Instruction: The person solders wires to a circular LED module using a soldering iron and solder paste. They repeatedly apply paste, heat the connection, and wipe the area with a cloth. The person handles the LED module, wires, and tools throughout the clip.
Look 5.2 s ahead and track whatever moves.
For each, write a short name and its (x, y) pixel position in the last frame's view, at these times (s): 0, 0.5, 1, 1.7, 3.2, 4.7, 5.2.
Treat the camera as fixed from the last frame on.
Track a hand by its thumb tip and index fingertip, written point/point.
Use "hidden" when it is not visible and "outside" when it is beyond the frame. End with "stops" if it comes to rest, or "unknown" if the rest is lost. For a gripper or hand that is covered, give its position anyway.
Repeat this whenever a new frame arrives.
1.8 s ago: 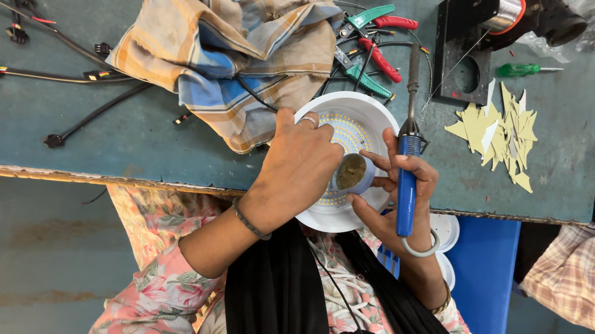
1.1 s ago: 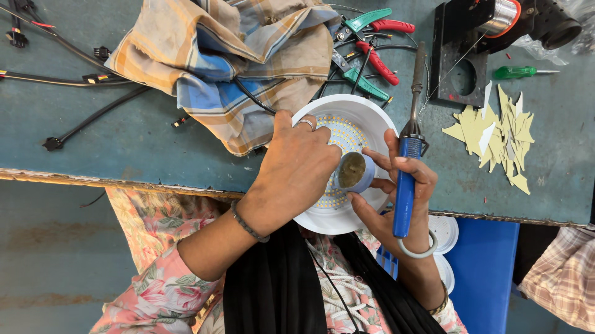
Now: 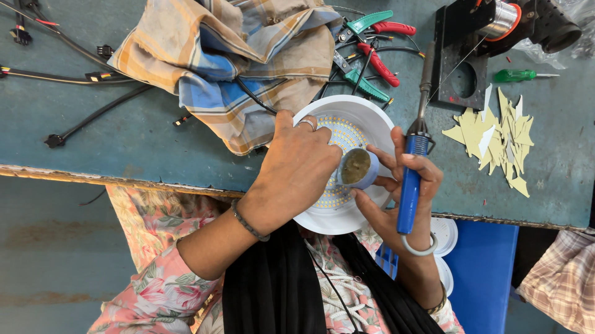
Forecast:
white round LED housing: (339, 164) (337, 165) (337, 166) (317, 170) (326, 174) stops
blue-handled soldering iron: (416, 147) (507, 170) (521, 191) (489, 189) (462, 232) (452, 222) (458, 222)
small blue tub of solder paste: (359, 168) (427, 174) (460, 175) (453, 173) (464, 179) stops
left hand: (324, 159)/(324, 163) (321, 160)/(321, 164) (322, 161)/(319, 164) (316, 169)/(314, 166) (320, 173)/(317, 171) (316, 171)/(314, 174) (317, 172)/(313, 175)
right hand: (355, 193)/(405, 160) (414, 196)/(490, 187) (448, 187)/(510, 191) (459, 188)/(476, 173) (448, 234)/(470, 228) (405, 210)/(404, 203) (419, 211)/(417, 201)

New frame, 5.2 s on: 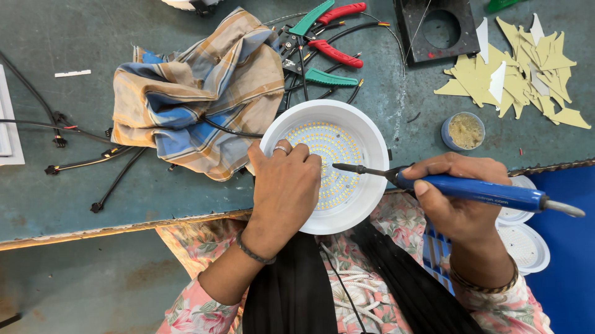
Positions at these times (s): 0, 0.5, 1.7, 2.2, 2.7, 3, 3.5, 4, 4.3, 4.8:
white round LED housing: (324, 167) (324, 167) outside outside hidden hidden hidden hidden hidden hidden
white round LED housing: outside outside outside outside outside outside (201, 117) (316, 193) (308, 186) (297, 161)
blue-handled soldering iron: (437, 184) (443, 186) hidden hidden (586, 29) outside outside stops
tan and blue plaid cloth: (202, 100) (202, 100) (202, 100) (202, 100) (202, 100) (202, 100) (199, 102) (197, 104) (200, 119) (244, 134)
left hand: (310, 169)/(308, 173) (312, 171)/(309, 169) outside outside outside outside (132, 137)/(111, 92) (267, 185)/(266, 149) (260, 172)/(260, 154) (260, 167)/(256, 131)

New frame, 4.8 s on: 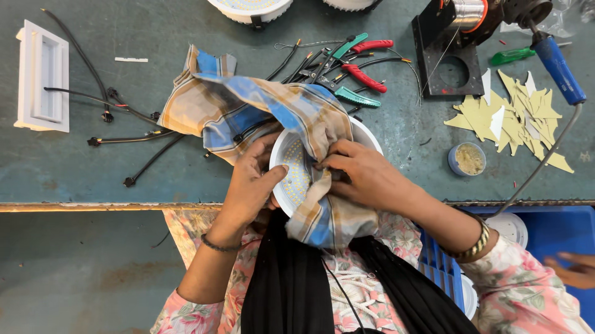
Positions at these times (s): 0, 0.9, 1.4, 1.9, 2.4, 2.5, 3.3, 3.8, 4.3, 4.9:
white round LED housing: (321, 167) (328, 169) (329, 169) (334, 164) (340, 155) (341, 154) (341, 168) (327, 176) (326, 178) (316, 177)
tan and blue plaid cloth: (284, 135) (281, 135) (281, 132) (286, 132) (301, 120) (298, 118) (292, 114) (188, 56) (205, 69) (205, 69)
left hand: (285, 168)/(285, 137) (289, 168)/(284, 138) (290, 168)/(285, 141) (291, 165)/(285, 139) (293, 156)/(285, 128) (293, 154)/(284, 126) (294, 166)/(284, 134) (283, 175)/(273, 143) (302, 181)/(297, 159) (274, 152)/(278, 119)
right hand: (329, 189)/(323, 168) (334, 171)/(337, 162) (336, 181)/(347, 166) (349, 169)/(345, 158) (341, 147)/(349, 142) (342, 152)/(348, 138) (357, 144)/(345, 122) (270, 88)/(263, 66) (370, 181)/(391, 145) (382, 196)/(398, 152)

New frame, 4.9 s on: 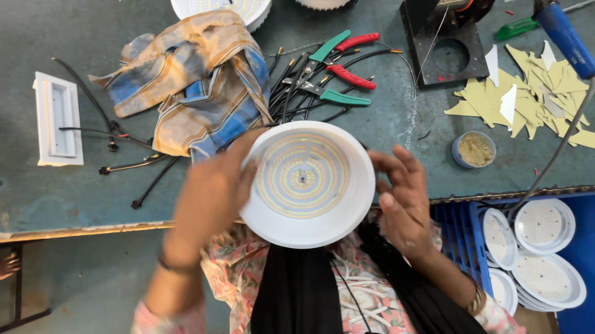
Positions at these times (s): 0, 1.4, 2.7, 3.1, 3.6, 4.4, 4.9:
white round LED housing: (306, 184) (306, 186) (305, 184) (300, 184) (266, 216) (306, 196) (310, 186)
left hand: (262, 163)/(261, 130) (300, 191)/(292, 187) (292, 188)/(293, 185) (292, 187)/(290, 184) (271, 208)/(255, 189) (301, 190)/(298, 190) (306, 181)/(301, 181)
right hand: (378, 197)/(392, 148) (347, 207)/(332, 182) (341, 204)/(334, 180) (335, 207)/(358, 155) (286, 193)/(274, 196) (327, 180)/(337, 174) (346, 165)/(342, 159)

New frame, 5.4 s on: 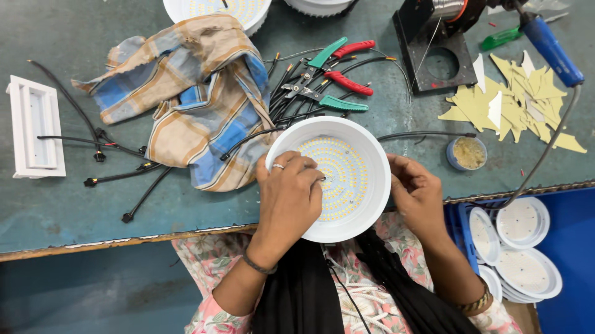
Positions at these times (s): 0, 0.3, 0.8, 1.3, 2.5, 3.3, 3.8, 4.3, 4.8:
white round LED housing: (328, 179) (314, 176) (311, 175) (321, 175) (322, 176) (316, 176) (326, 176) stops
left hand: (317, 182)/(320, 178) (308, 180)/(315, 178) (318, 186)/(317, 181) (325, 178)/(319, 174) (320, 176)/(319, 172) (318, 169)/(311, 155) unknown
right hand: (386, 177)/(383, 159) (372, 161)/(363, 143) (431, 158)/(434, 130) (398, 130)/(392, 102) (331, 174)/(336, 172) (337, 175)/(334, 169) (341, 230)/(332, 230) (355, 234)/(346, 230) (356, 272)/(356, 257)

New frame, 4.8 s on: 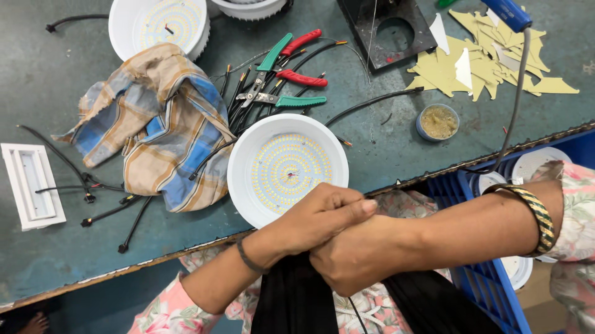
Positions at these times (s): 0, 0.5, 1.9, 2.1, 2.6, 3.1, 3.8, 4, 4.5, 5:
white round LED housing: (288, 173) (288, 173) (301, 168) (300, 167) (302, 166) (302, 166) (299, 169) (303, 168) (299, 172) (298, 173)
small blue tub of solder paste: (438, 122) (438, 122) (320, 164) (317, 166) (314, 166) (312, 168) (345, 150) (392, 130) (435, 120) (442, 117)
left hand: (374, 207)/(359, 232) (289, 206)/(294, 186) (297, 175)/(293, 170) (296, 171)/(291, 170) (298, 169)/(289, 167) (297, 167)/(289, 166) (296, 171)/(290, 170) (296, 172)/(290, 172) (294, 179)/(289, 176) (295, 179)/(287, 178)
right hand: (343, 260)/(339, 246) (367, 250)/(367, 239) (328, 186)/(304, 125) (327, 186)/(299, 118) (323, 187)/(297, 114) (323, 188)/(294, 117) (353, 172)/(356, 90) (392, 159)/(445, 71) (425, 142)/(496, 86) (430, 139)/(501, 91)

